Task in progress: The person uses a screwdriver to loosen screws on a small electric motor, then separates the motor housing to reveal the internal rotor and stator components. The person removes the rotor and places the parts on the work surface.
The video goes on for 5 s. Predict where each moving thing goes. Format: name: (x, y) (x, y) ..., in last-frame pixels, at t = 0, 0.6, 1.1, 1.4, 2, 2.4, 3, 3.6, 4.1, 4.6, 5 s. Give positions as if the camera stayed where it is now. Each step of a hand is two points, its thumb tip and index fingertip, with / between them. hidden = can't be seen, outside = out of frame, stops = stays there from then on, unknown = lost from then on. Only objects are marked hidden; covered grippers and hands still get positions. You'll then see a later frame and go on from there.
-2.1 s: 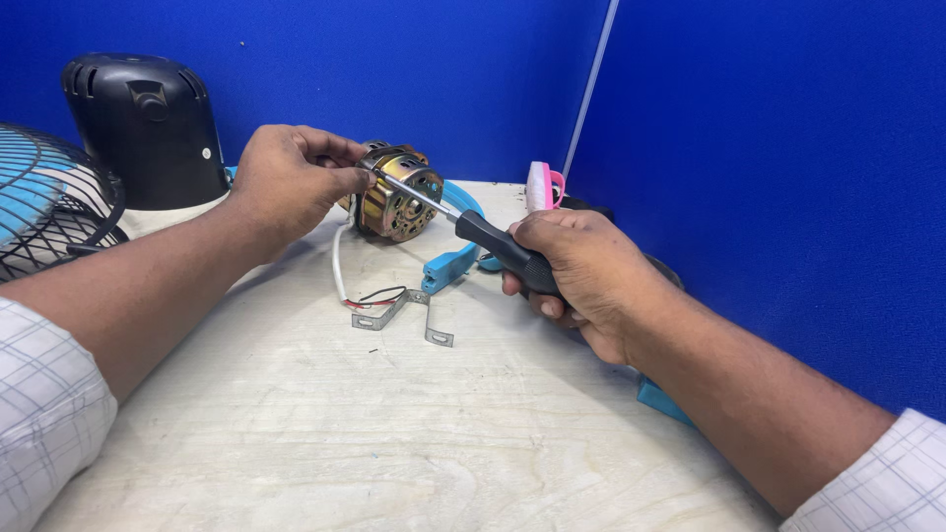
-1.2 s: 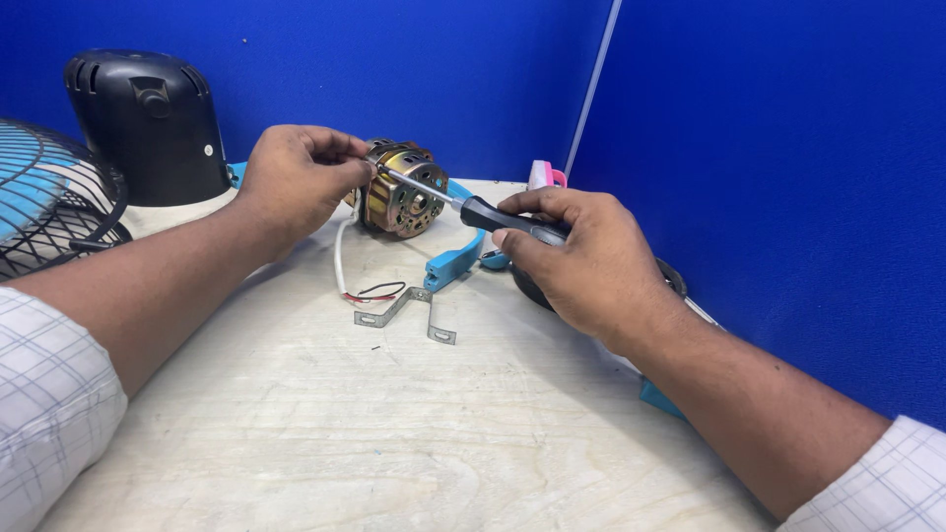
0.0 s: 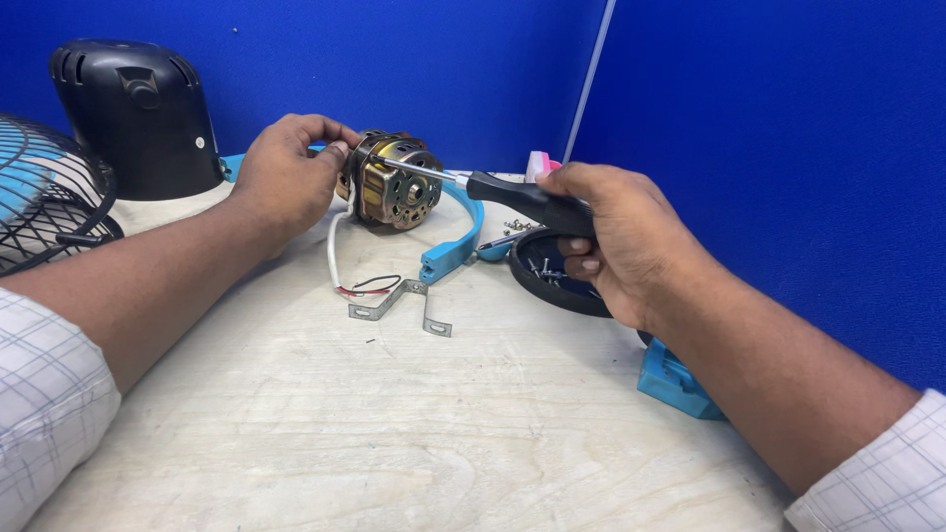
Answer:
black-handled screwdriver: (498, 189) (499, 199) (492, 209) (492, 206) (495, 205) (495, 213) (488, 212) (478, 217) (489, 213) (496, 221) (499, 221)
left hand: (338, 150)/(352, 157) (343, 151)/(347, 154) (338, 143)/(350, 151) (340, 143)/(349, 152) (341, 143)/(351, 153) (344, 142)/(354, 152) (350, 171)/(326, 145) (336, 176)/(333, 155) (352, 173)/(343, 162) (359, 176)/(350, 162) (362, 177)/(351, 161)
right hand: (553, 178)/(553, 201) (593, 175)/(565, 215) (565, 178)/(538, 223) (573, 179)/(548, 223) (571, 179)/(558, 221) (560, 181)/(540, 223) (553, 206)/(542, 220) (511, 220)/(519, 239) (553, 209)/(547, 237) (552, 210)/(541, 240) (560, 199)/(540, 234)

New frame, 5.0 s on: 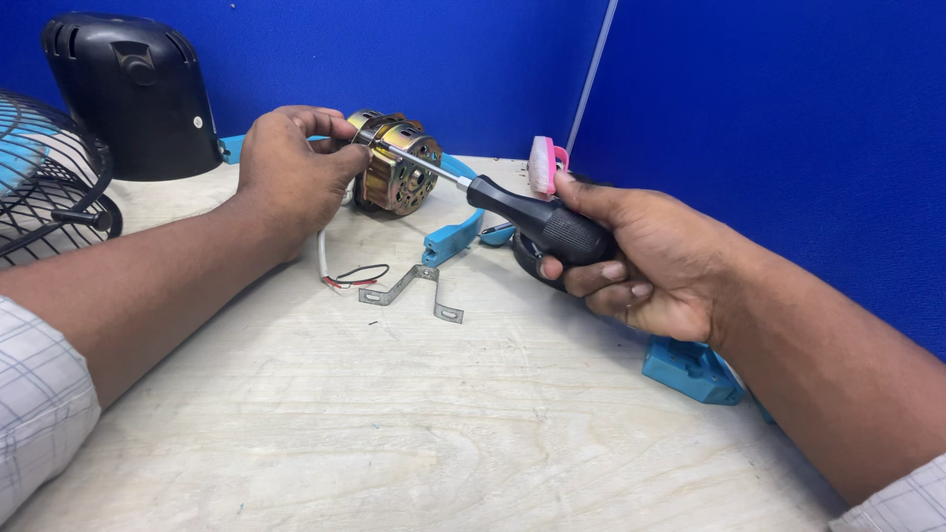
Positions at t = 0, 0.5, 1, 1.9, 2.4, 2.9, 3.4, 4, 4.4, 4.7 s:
right hand: (566, 181)/(544, 216) (565, 169)/(530, 237) (569, 190)/(552, 210) (570, 177)/(549, 212) (576, 174)/(541, 220) (573, 183)/(557, 221) (571, 173)/(534, 226) (591, 201)/(558, 226) (583, 203)/(540, 233) (552, 213)/(538, 209)

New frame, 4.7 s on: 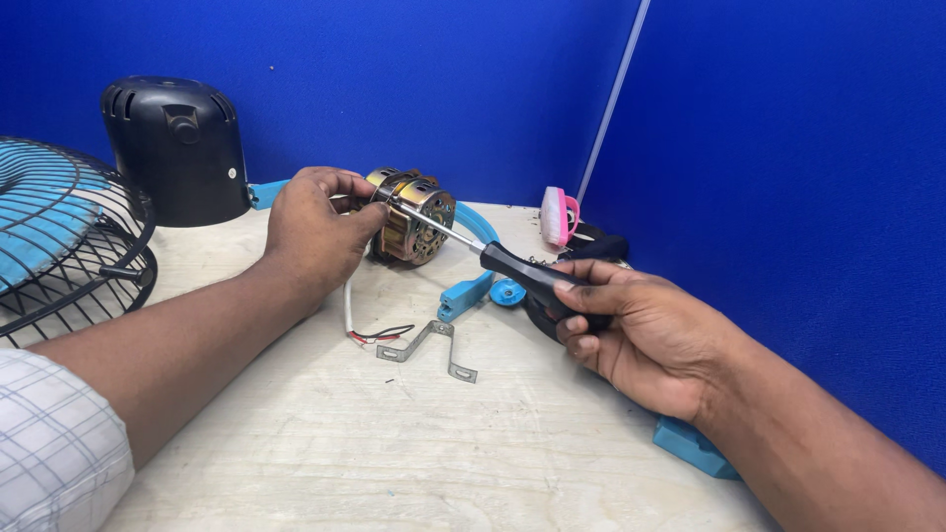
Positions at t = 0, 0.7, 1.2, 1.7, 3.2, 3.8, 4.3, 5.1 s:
black-handled screwdriver: (511, 266) (523, 260) (519, 258) (512, 271) (520, 252) (515, 242) (505, 263) (515, 261)
left hand: (383, 212)/(365, 198) (384, 212)/(363, 195) (382, 211)/(364, 194) (388, 213)/(370, 200) (386, 215)/(381, 179) (377, 211)/(371, 182) (376, 208)/(370, 180) (394, 199)/(378, 184)
right hand: (563, 277)/(549, 272) (604, 268)/(578, 279) (595, 264)/(569, 276) (563, 251)/(548, 286) (597, 262)/(578, 270) (602, 236)/(577, 264) (584, 268)/(547, 280) (562, 272)/(551, 266)

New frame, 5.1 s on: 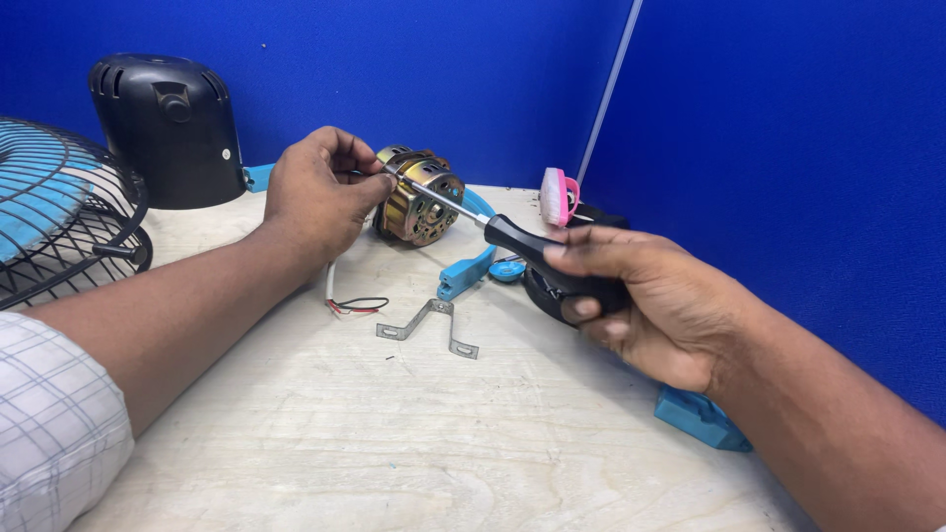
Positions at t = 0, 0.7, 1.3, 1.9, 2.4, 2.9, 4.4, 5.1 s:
black-handled screwdriver: (513, 239) (519, 234) (528, 238) (523, 239) (528, 236) (532, 238) (525, 245) (504, 261)
right hand: (561, 248)/(550, 244) (571, 242)/(550, 237) (597, 225)/(579, 246) (576, 224)/(539, 239) (586, 234)/(579, 246) (601, 233)/(585, 257) (575, 239)/(556, 261) (560, 244)/(559, 244)

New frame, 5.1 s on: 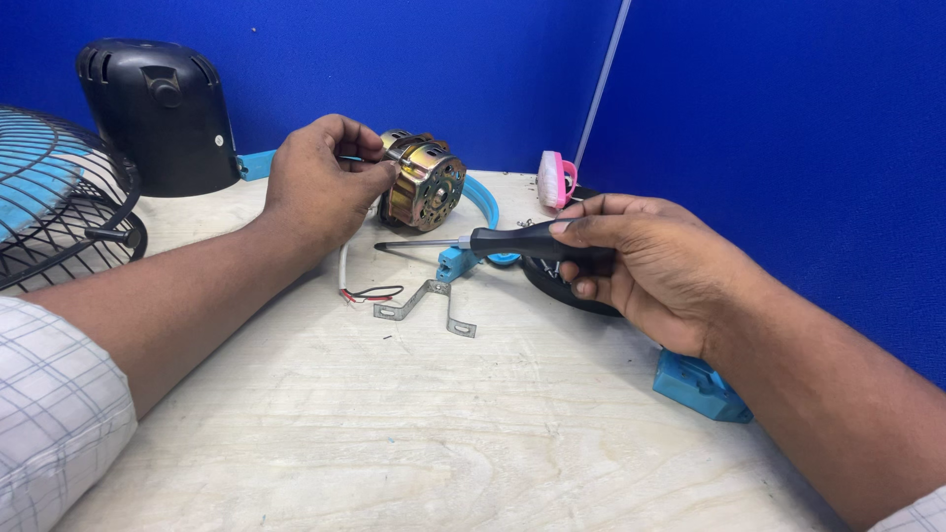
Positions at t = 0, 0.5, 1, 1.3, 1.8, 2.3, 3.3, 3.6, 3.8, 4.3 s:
black-handled screwdriver: (503, 242) (556, 175) (550, 182) (544, 195) (526, 229) (528, 228) (517, 229) (512, 235) (519, 228) (522, 222)
right hand: (559, 224)/(559, 224) (648, 148)/(629, 167) (636, 162)/(617, 174) (637, 172)/(593, 219) (571, 225)/(574, 268) (594, 219)/(581, 265) (551, 237)/(550, 243) (575, 214)/(558, 254) (585, 219)/(564, 248) (575, 217)/(563, 237)

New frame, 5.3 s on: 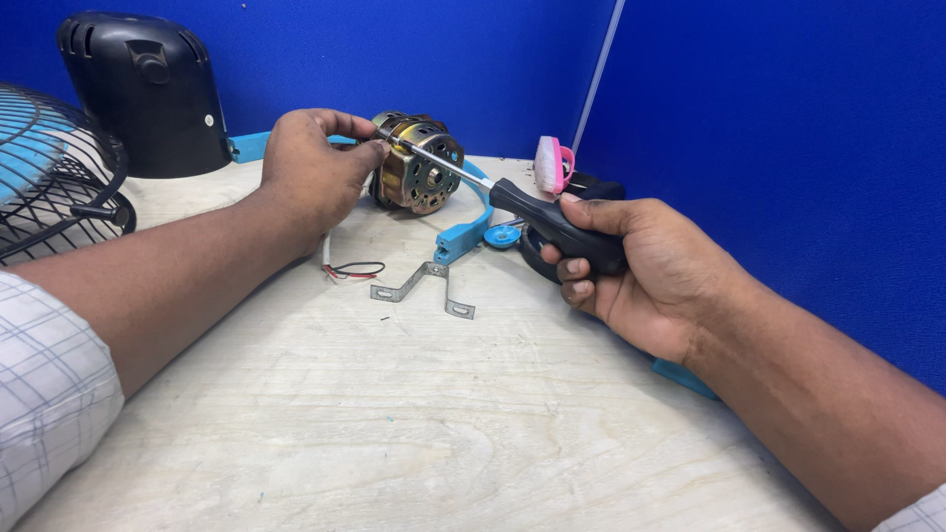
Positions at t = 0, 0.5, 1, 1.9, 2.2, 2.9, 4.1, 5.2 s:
black-handled screwdriver: (519, 202) (526, 194) (531, 197) (527, 207) (536, 197) (534, 213) (492, 279) (481, 279)
left hand: (383, 150)/(374, 141) (384, 151)/(375, 143) (386, 154)/(377, 144) (388, 154)/(379, 143) (388, 156)/(377, 145) (389, 156)/(382, 140) (408, 165)/(393, 140) (389, 142)/(397, 140)
right hand: (576, 205)/(558, 218) (590, 192)/(597, 199) (597, 198)/(590, 215) (581, 203)/(579, 225) (573, 216)/(566, 207) (589, 203)/(551, 240) (532, 300)/(529, 279) (465, 178)/(468, 153)

